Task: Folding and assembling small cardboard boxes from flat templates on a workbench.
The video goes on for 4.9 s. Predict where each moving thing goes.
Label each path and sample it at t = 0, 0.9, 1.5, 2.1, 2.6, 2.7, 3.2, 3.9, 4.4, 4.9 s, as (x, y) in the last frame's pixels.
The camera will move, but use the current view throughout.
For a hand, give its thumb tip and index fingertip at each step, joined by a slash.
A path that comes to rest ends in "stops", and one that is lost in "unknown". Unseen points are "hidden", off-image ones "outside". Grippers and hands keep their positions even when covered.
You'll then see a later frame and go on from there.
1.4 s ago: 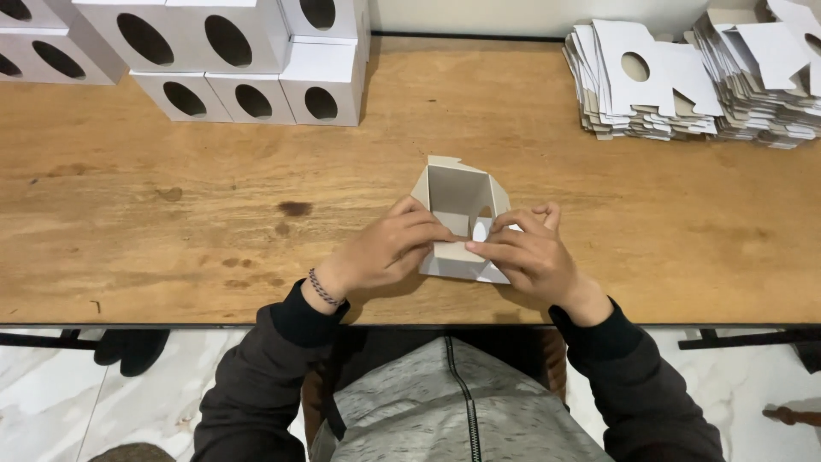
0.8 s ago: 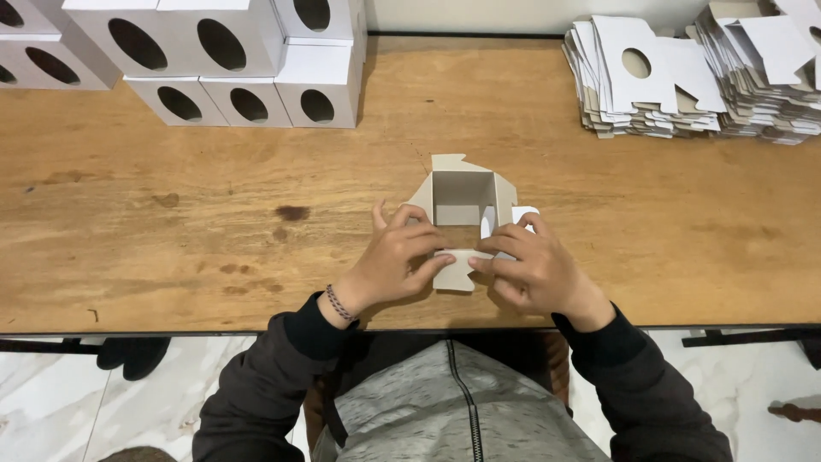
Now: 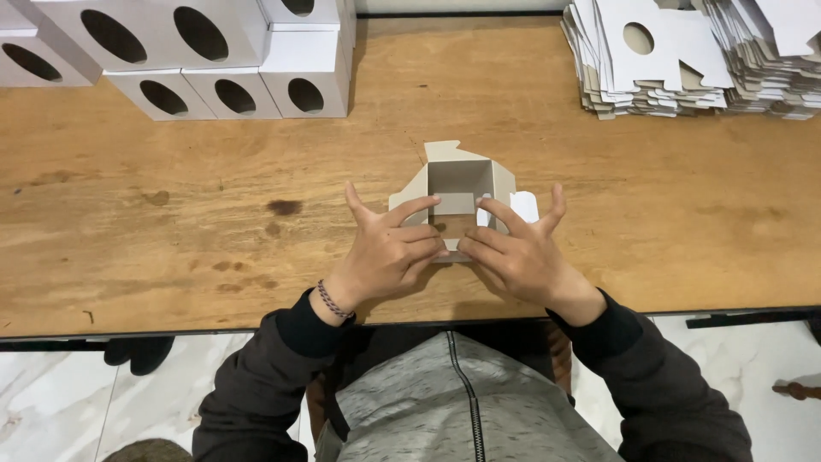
white cardboard box with oval window: (459, 208) (451, 208) (456, 212) (458, 210) (454, 211) (457, 203) (458, 175) (467, 215) (476, 219) (469, 215)
left hand: (441, 247)/(435, 252) (437, 242)/(433, 246) (430, 236)/(441, 204) (428, 190)/(421, 208) (430, 234)/(420, 250) (428, 228)/(418, 246) (445, 263)/(384, 156) (471, 296)/(468, 224) (456, 204)/(429, 165) (423, 201)/(419, 194)
right hand: (467, 250)/(458, 243) (482, 245)/(477, 240) (497, 225)/(491, 200) (481, 180)/(493, 203) (483, 214)/(496, 241) (483, 210)/(494, 239) (492, 213)/(496, 216) (483, 221)/(505, 186) (538, 197)/(534, 179) (515, 195)/(537, 204)

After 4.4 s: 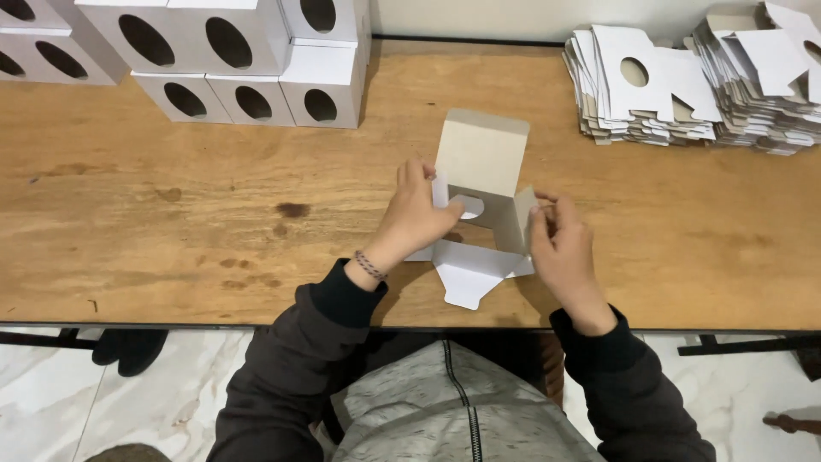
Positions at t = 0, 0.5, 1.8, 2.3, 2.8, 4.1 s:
left hand: (459, 212)/(435, 175) (428, 210)/(424, 202) (485, 192)/(505, 198) (498, 181)/(493, 197) (496, 183)/(490, 195) (434, 208)/(424, 222)
right hand: (537, 211)/(533, 194) (515, 208)/(536, 218) (513, 207)/(520, 213) (519, 214)/(524, 217) (521, 233)/(531, 249) (429, 189)/(439, 187)

